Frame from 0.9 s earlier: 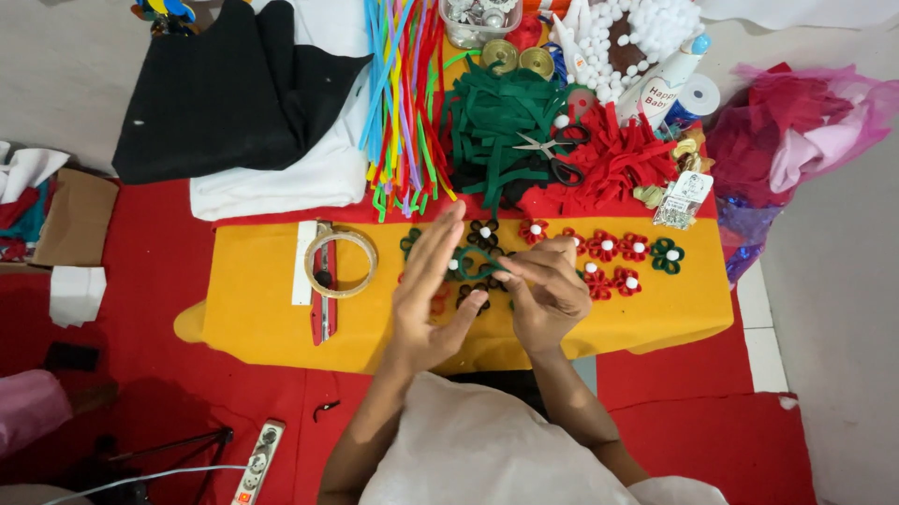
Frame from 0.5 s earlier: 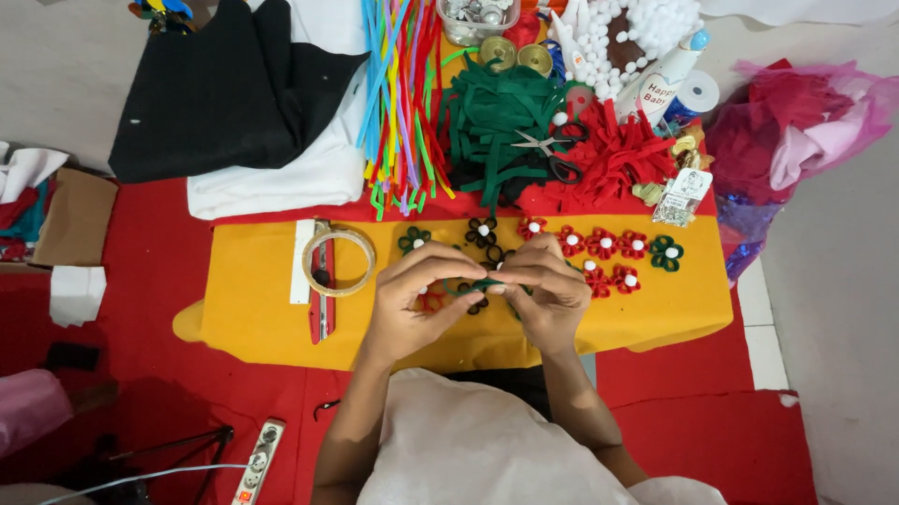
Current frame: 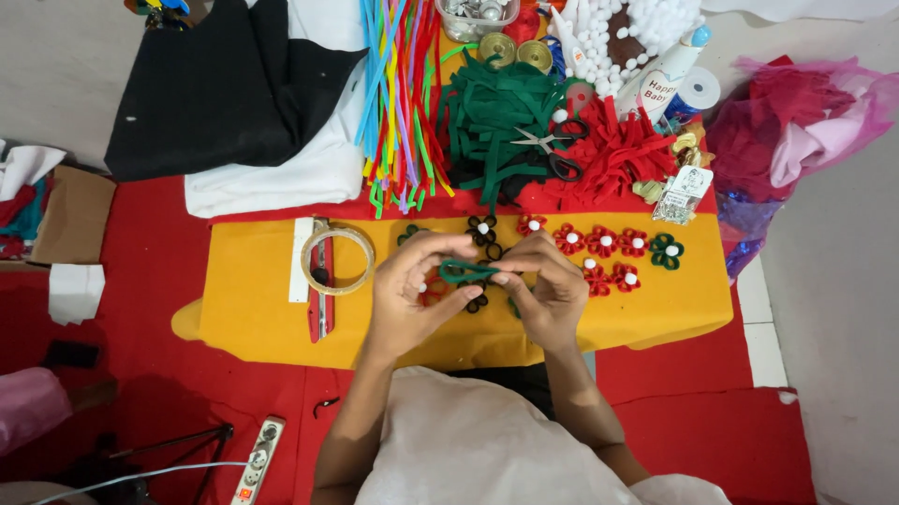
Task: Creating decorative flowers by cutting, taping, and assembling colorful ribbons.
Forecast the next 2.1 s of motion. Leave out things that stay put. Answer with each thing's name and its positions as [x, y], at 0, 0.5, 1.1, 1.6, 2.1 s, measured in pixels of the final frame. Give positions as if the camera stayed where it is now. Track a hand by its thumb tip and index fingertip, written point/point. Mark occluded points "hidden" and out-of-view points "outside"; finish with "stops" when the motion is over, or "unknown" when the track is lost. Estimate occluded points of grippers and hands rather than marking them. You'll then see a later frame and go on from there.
green felt ribbon strip: [469, 272] [439, 251] [435, 244] [430, 245] [476, 268]
black-handled scissors: [549, 144] [549, 144] [555, 139] [576, 159] [550, 264]
left hand: [483, 284]/[475, 250] [457, 255]/[456, 248] [448, 260]/[434, 239] [434, 269]/[421, 259] [476, 283]/[479, 245]
right hand: [492, 266]/[492, 265] [533, 205]/[526, 204] [572, 160]/[574, 130] [583, 207]/[596, 148] [489, 290]/[520, 229]

